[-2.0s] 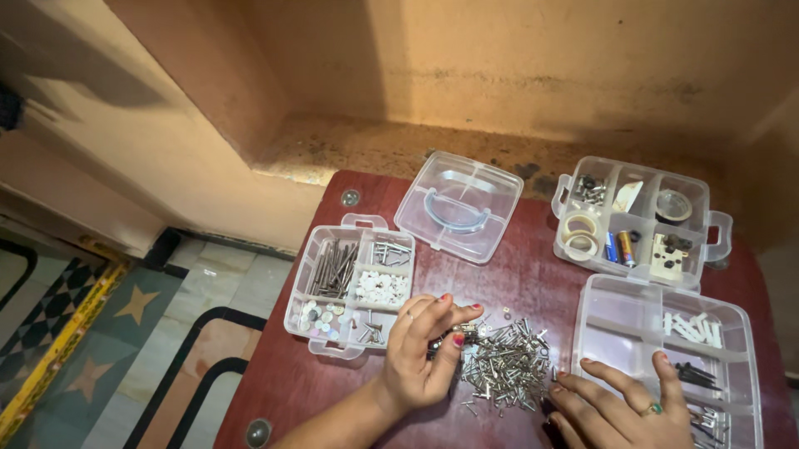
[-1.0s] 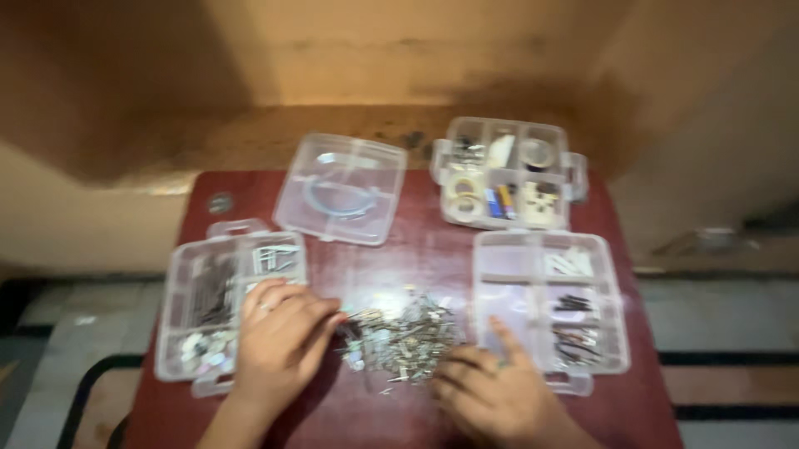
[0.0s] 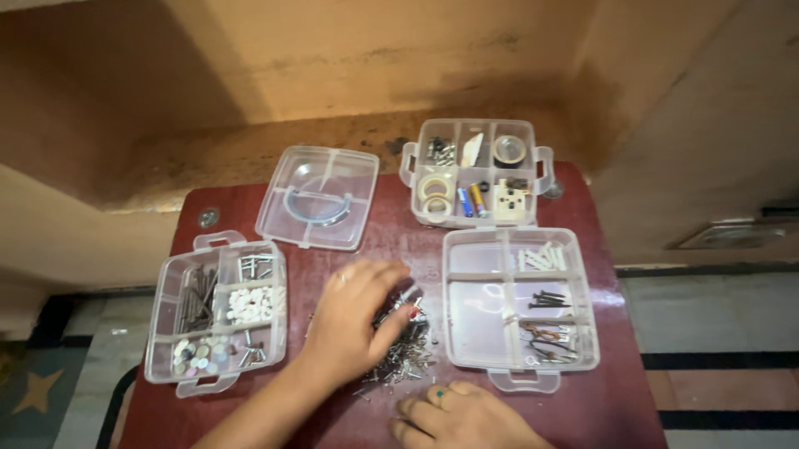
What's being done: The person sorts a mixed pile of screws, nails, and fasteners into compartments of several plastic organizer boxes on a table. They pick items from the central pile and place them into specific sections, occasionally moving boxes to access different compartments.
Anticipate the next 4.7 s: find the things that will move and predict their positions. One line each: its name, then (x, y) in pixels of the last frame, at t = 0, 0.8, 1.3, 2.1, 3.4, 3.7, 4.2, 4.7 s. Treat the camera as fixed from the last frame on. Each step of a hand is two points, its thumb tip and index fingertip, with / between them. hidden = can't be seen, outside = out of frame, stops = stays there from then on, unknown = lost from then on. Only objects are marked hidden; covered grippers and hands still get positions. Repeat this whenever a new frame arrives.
left hand: (412, 310)/(403, 270) (392, 373)/(387, 316) (392, 373)/(393, 332) (381, 362)/(381, 343) (385, 367)/(385, 343) (385, 369)/(384, 345) (388, 368)/(387, 344) (390, 368)/(390, 344)
right hand: (422, 446)/(403, 426) (420, 387)/(407, 359) (435, 359)/(434, 335) (430, 405)/(433, 397) (463, 402)/(456, 391) (450, 382)/(449, 364) (477, 305)/(476, 286) (470, 316)/(474, 296)

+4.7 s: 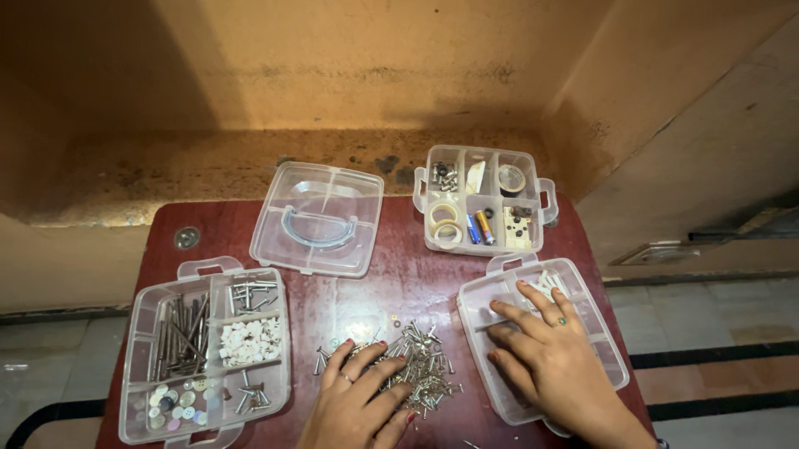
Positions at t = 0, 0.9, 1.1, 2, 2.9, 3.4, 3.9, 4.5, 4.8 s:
left hand: (407, 416)/(406, 389) (411, 416)/(407, 390) (411, 416)/(407, 388) (409, 423)/(409, 402) (401, 432)/(400, 408) (160, 376)/(161, 362) (152, 381)/(161, 375) (338, 407)/(340, 386) (526, 383)/(527, 373)
right hand: (495, 356)/(496, 335) (497, 362)/(496, 336) (498, 362)/(496, 336) (503, 355)/(499, 335) (503, 356)/(495, 327) (501, 347)/(498, 317) (502, 341)/(498, 315) (565, 327)/(562, 313) (585, 322)/(587, 311)

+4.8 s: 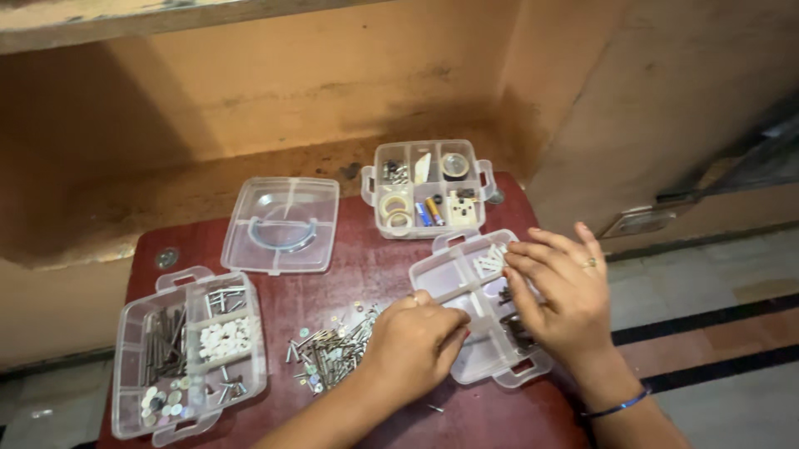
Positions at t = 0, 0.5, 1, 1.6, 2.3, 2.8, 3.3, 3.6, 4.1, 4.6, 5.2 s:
clear organizer box with long nails and white clips: (190, 354) (190, 354) (190, 354) (190, 354) (190, 354) (190, 354) (190, 354) (190, 354) (198, 343) (200, 347) (243, 367)
clear organizer box with white wall plugs and black screws: (484, 307) (484, 307) (484, 307) (497, 309) (497, 313) (498, 313) (490, 313) (481, 312) (467, 306) stops
left hand: (465, 332)/(464, 323) (488, 324)/(489, 314) (492, 321)/(493, 311) (502, 339)/(504, 327) (502, 339)/(499, 324) (507, 332)/(487, 332) (419, 320)/(407, 312) (209, 341)/(205, 325) (125, 369)/(121, 351) (125, 385)/(132, 375) outside
right hand: (510, 269)/(508, 258) (505, 269)/(505, 258) (535, 242)/(537, 234) (521, 258)/(520, 247) (519, 258)/(518, 248) (518, 258)/(519, 249) (524, 261)/(523, 247) (515, 258)/(524, 240) (488, 276)/(489, 260) (351, 364)/(346, 339) (331, 384)/(323, 362)

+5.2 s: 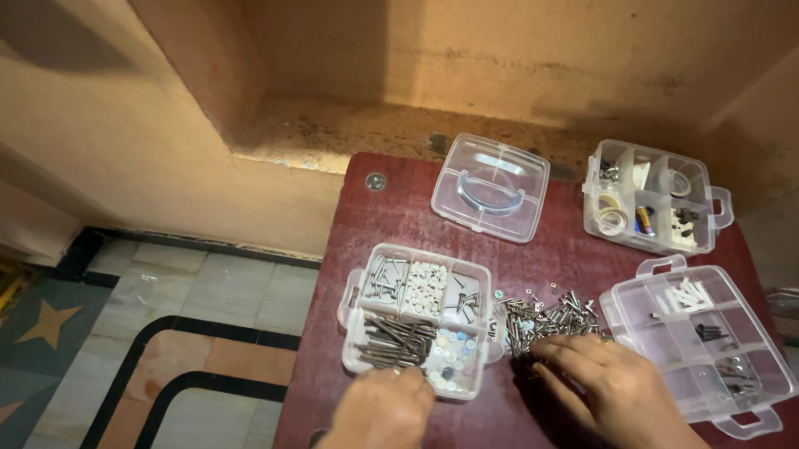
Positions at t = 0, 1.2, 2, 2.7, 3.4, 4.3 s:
clear organizer box with long nails and white clips: (419, 321) (426, 339) (425, 335) (425, 335) (421, 335) (431, 340)
cream round button: hidden hidden hidden hidden (496, 362) (640, 299)
left hand: (420, 415)/(416, 404) (450, 365)/(441, 352) (437, 356)/(435, 350) (439, 354)/(433, 349) (439, 363)/(437, 350) (443, 358)/(437, 354)
right hand: (545, 374)/(541, 349) outside (470, 365)/(464, 352) (467, 382)/(475, 378) (507, 392)/(499, 373) (525, 392)/(508, 370)

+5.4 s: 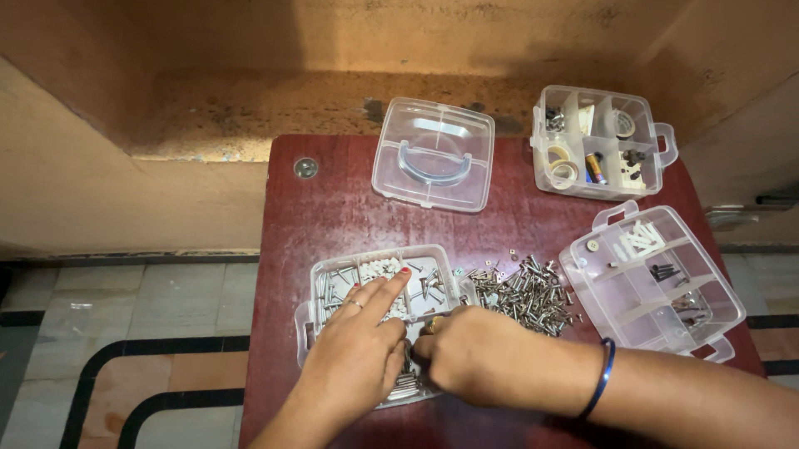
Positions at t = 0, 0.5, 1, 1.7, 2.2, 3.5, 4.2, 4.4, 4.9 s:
pinch of small pastel buttons: hidden hidden (418, 352) (593, 251) (598, 256) stops
pinch of small whitish buttons: hidden hidden hidden hidden hidden (421, 360) (587, 250) stops
pinch of small blue and purple buttons: hidden hidden hidden hidden hidden hidden (449, 336) (449, 336) (435, 345)
right hand: (448, 376)/(450, 368) (439, 354)/(444, 349) (440, 365)/(452, 364) (594, 251)/(600, 241) (544, 317)/(522, 303) (444, 369)/(448, 359) (583, 256)/(595, 248) (603, 247)/(614, 241) (453, 369)/(451, 355)

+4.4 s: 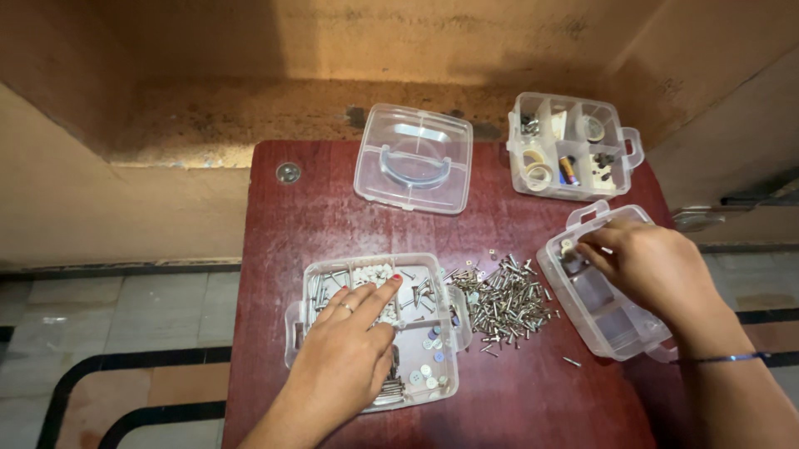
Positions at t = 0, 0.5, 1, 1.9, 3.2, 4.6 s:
pinch of small blue and purple buttons: (433, 340) (421, 351) (410, 359) (576, 250) stops
left hand: (389, 351)/(382, 345) (386, 349)/(383, 343) (385, 349)/(385, 343) (403, 354)/(394, 350) (392, 346)/(395, 339) (402, 346)/(404, 335)
right hand: (580, 249)/(590, 243) (439, 373)/(437, 360) (430, 373)/(436, 366) (577, 255)/(579, 244) (432, 366)/(437, 363) (424, 369)/(429, 367)

